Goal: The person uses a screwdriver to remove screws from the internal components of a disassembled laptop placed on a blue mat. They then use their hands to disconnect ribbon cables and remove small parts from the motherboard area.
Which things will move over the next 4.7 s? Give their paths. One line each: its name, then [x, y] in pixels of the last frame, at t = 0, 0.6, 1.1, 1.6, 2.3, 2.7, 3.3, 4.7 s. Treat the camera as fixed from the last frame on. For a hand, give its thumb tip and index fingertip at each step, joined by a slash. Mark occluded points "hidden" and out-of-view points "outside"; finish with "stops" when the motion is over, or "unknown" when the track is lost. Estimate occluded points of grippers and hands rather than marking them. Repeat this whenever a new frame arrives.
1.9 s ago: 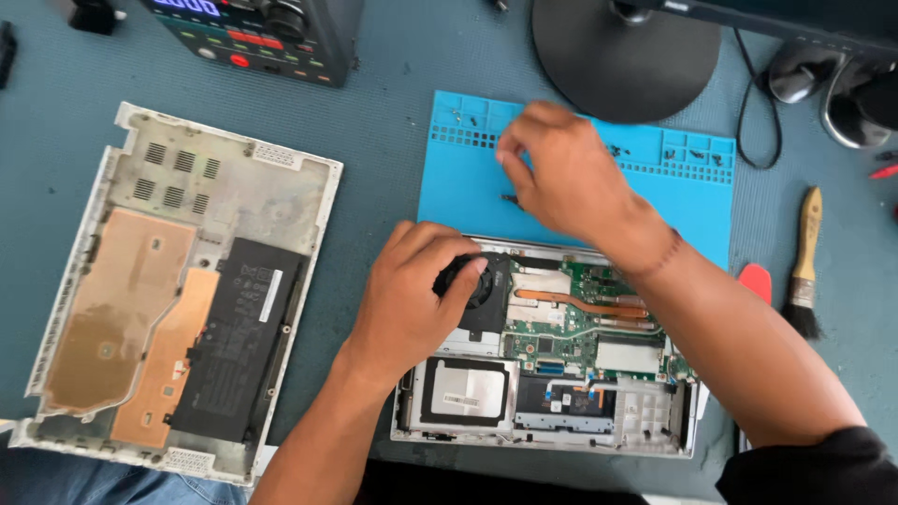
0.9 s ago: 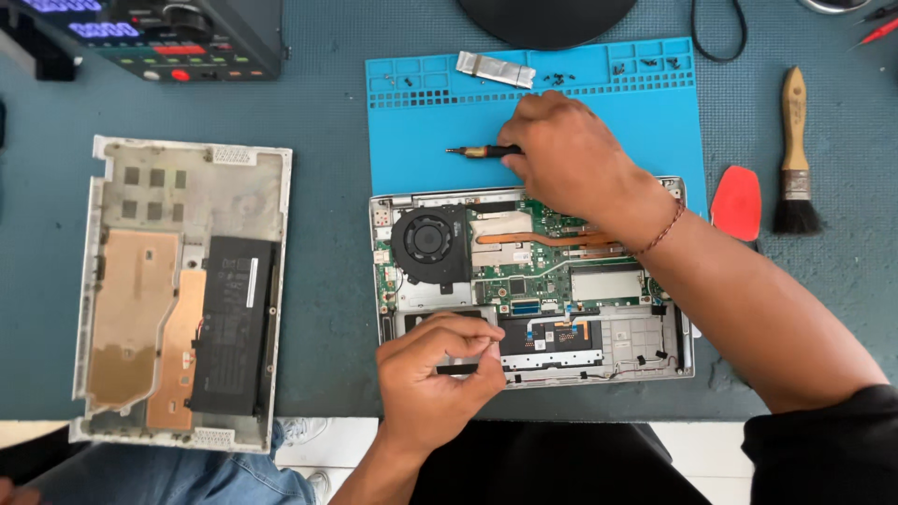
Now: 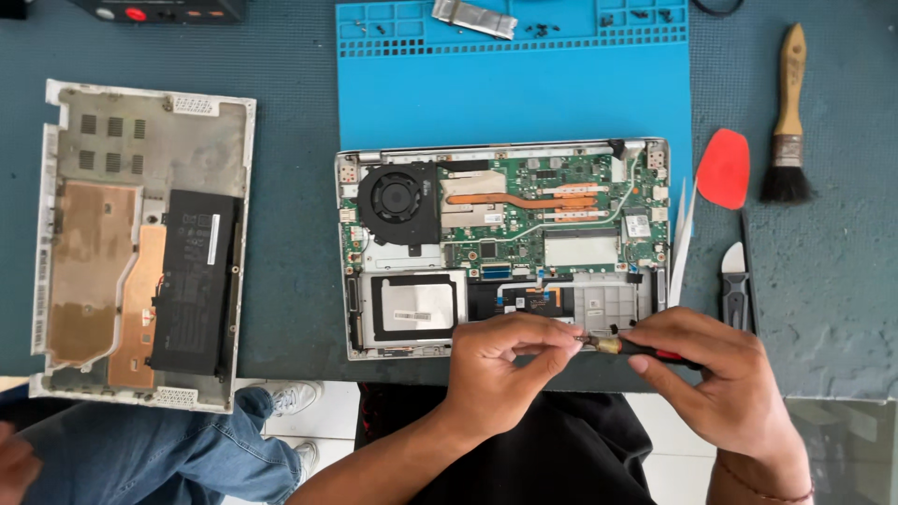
black and red precision screwdriver: [638, 349] [644, 370] [690, 344] [704, 338] [757, 283] [746, 268] [714, 255] [693, 247]
tiny screw: [578, 338] [598, 361] [625, 335] [650, 336] [685, 252] [681, 239] [667, 232] hidden
left hand: [575, 348]/[572, 340] [595, 374]/[586, 362] [620, 347]/[612, 335] [677, 358]/[660, 320] [649, 294]/[629, 263] [642, 296]/[637, 265] [633, 298]/[635, 263] [628, 301]/[637, 249]
right hand: [635, 362]/[627, 337] [665, 375]/[654, 350] [745, 355]/[744, 334] [755, 339]/[761, 327] [779, 273]/[822, 268] [764, 254]/[799, 248] [734, 242]/[758, 236] [701, 239]/[716, 214]

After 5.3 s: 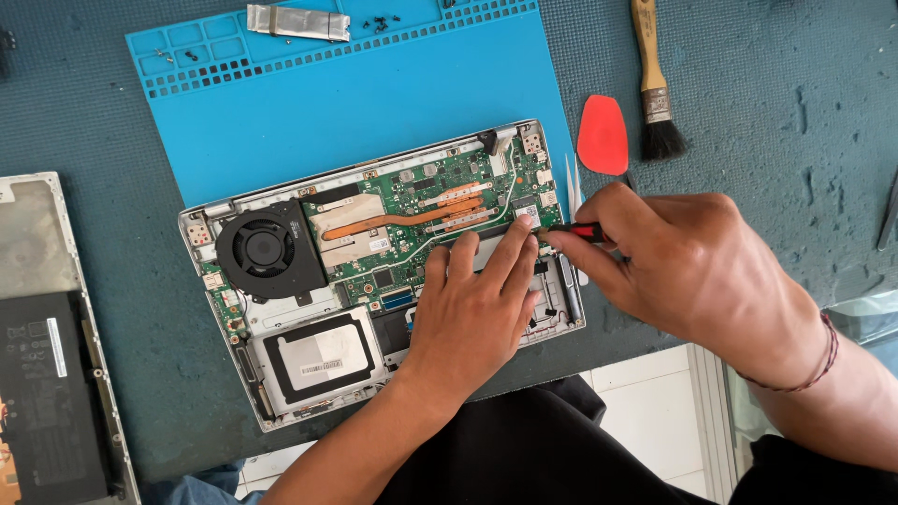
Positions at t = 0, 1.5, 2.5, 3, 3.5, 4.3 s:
right hand: [555, 247]/[609, 232] [563, 225]/[645, 232] [564, 248]/[586, 204] [569, 241]/[640, 224] [576, 249]/[623, 231] [567, 236]/[630, 213]

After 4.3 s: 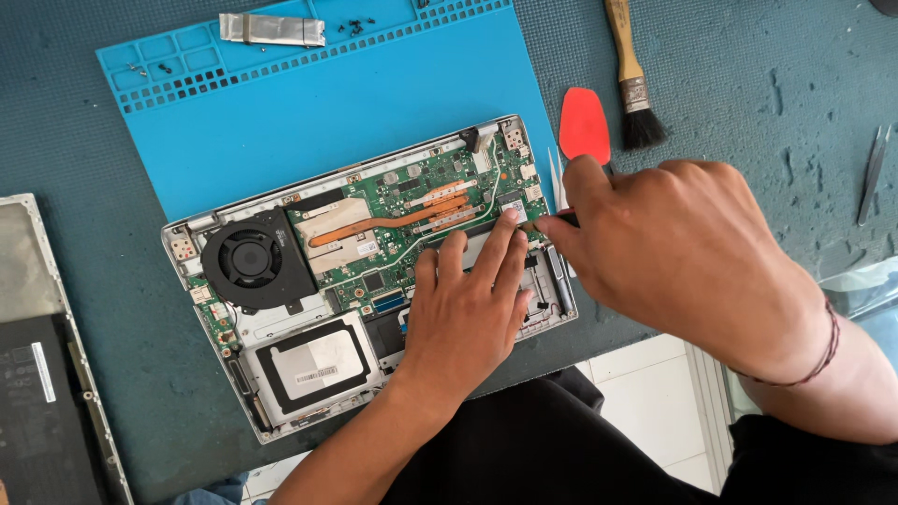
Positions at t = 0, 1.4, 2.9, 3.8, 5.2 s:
black and red precision screwdriver: [564, 219] [579, 223] [604, 234] [594, 194] [594, 194]
left hand: [528, 292]/[518, 236] [505, 305]/[476, 246] [534, 271]/[516, 234] [520, 279]/[510, 237] [452, 234]/[440, 201]
right hand: [554, 227]/[614, 201] [562, 235]/[600, 221] [600, 243]/[607, 238] [529, 236]/[532, 235] [525, 233]/[530, 235]

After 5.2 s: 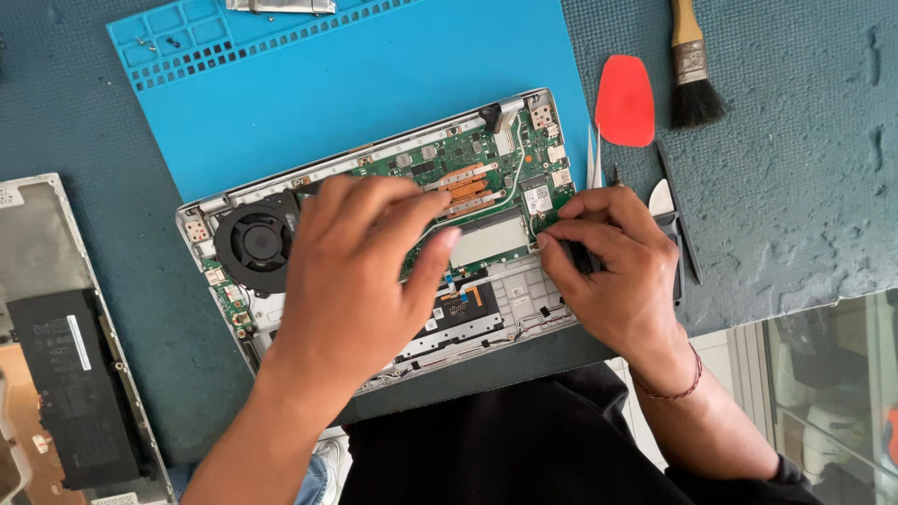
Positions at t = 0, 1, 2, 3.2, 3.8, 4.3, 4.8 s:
left hand: [455, 234]/[444, 197] [524, 242]/[533, 224] [521, 234]/[520, 210] [534, 209]/[529, 182] [528, 212]/[530, 193] [527, 208]/[530, 196] [509, 215]/[519, 204]
right hand: [543, 229]/[548, 231] [551, 231]/[549, 239] [562, 211]/[560, 197] [554, 234]/[551, 236] stops

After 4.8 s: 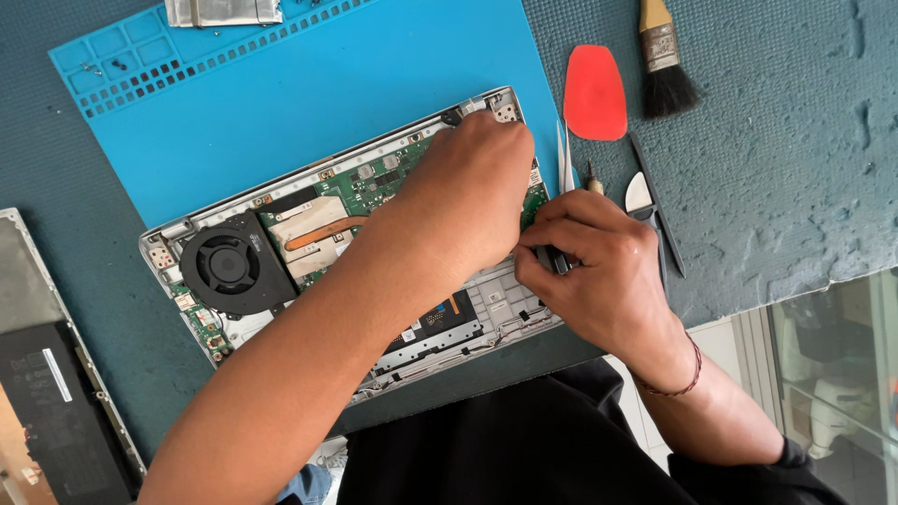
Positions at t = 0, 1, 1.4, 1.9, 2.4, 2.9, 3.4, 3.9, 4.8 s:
left hand: [483, 218]/[491, 208] [502, 204]/[509, 196] [506, 203]/[510, 195] [504, 188]/[507, 192] [503, 190]/[508, 187] [514, 192]/[514, 189] [525, 203]/[519, 185] [519, 188]/[521, 182] [520, 187]/[518, 180]
right hand: [526, 238]/[522, 241] [519, 234]/[521, 235] [521, 235]/[528, 240] [523, 233]/[518, 243] [518, 236]/[518, 247] [516, 236]/[526, 249] [531, 242]/[541, 257] [517, 230]/[528, 249] [527, 230]/[532, 247]

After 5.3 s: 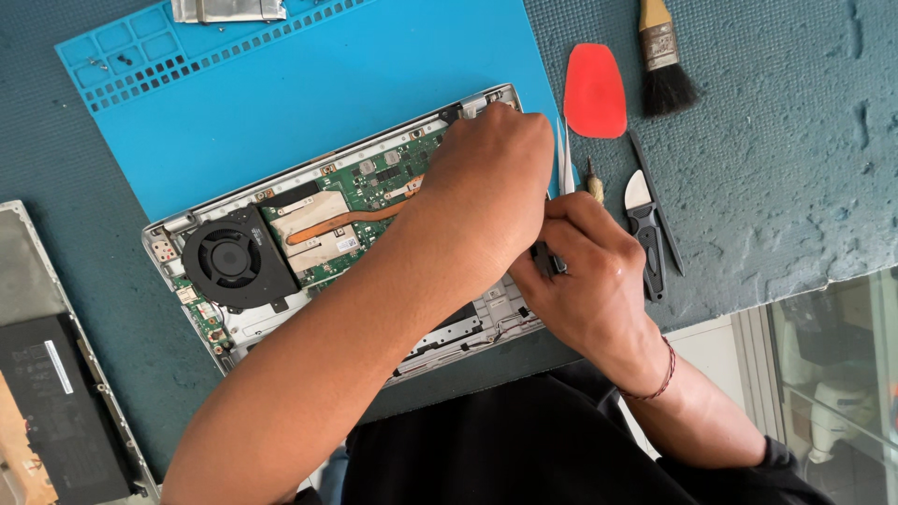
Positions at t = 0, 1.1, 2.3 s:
left hand: [523, 183]/[519, 179] [534, 197]/[531, 188] [525, 196]/[536, 187]

